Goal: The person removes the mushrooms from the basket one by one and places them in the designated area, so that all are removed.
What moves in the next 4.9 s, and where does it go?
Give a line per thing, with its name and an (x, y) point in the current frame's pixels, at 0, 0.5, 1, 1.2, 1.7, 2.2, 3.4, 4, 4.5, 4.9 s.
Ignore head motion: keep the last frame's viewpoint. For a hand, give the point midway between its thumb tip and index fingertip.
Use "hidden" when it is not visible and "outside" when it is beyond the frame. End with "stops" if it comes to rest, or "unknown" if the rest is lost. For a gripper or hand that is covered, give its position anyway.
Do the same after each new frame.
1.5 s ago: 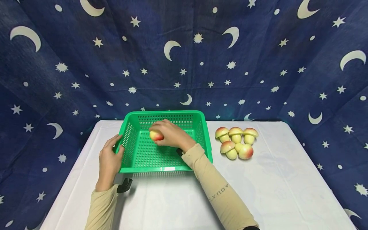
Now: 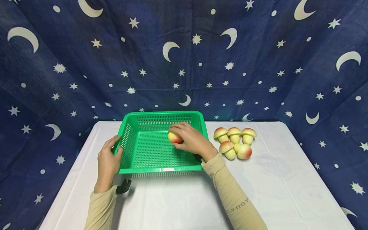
red and yellow toy mushroom: (175, 137) (183, 137) (190, 136) (193, 136) (203, 137) (212, 140) (226, 145) (234, 147) (241, 147) (247, 147)
right hand: (172, 139) (179, 139) (187, 137) (190, 138) (200, 138) (210, 141) (224, 145) (231, 148) (239, 148) (245, 148)

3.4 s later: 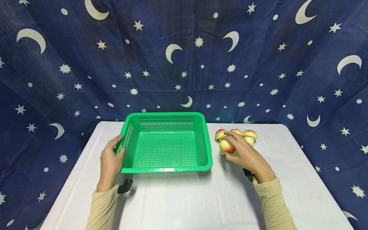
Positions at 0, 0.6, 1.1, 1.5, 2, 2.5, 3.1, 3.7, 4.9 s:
red and yellow toy mushroom: (227, 146) (235, 148) (242, 148) (248, 149) (254, 149) (258, 151) (261, 154) stops
right hand: (225, 146) (232, 149) (240, 149) (246, 150) (252, 150) (256, 151) (259, 155) (257, 156) (256, 152)

